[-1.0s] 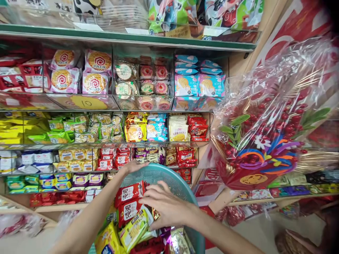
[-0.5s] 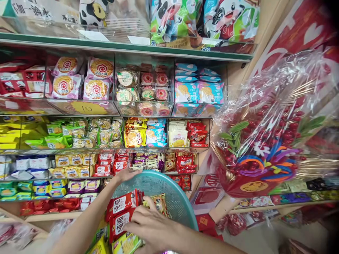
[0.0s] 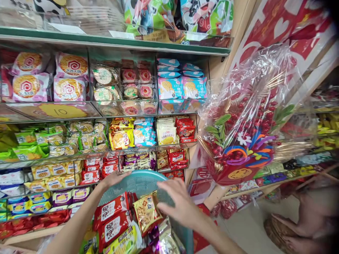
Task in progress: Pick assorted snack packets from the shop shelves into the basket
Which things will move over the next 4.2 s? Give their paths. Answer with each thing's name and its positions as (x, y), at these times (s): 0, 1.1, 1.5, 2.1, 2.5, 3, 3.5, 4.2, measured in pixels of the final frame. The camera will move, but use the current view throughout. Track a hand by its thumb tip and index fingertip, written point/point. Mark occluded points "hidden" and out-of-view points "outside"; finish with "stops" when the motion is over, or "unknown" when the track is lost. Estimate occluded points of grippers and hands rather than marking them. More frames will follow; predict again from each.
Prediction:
teal plastic basket: hidden (130, 212) (140, 210) (166, 206) (168, 205) (167, 217) (167, 214) (167, 210)
gold snack packet: hidden (133, 218) (144, 216) (172, 211) (175, 208) stops
right hand: (161, 207)/(158, 187) (175, 206)/(175, 201) (177, 185)/(175, 178) (180, 150)/(174, 142) (167, 138)/(167, 124) (167, 140)/(167, 128) (167, 141)/(166, 128) (170, 143)/(166, 135)

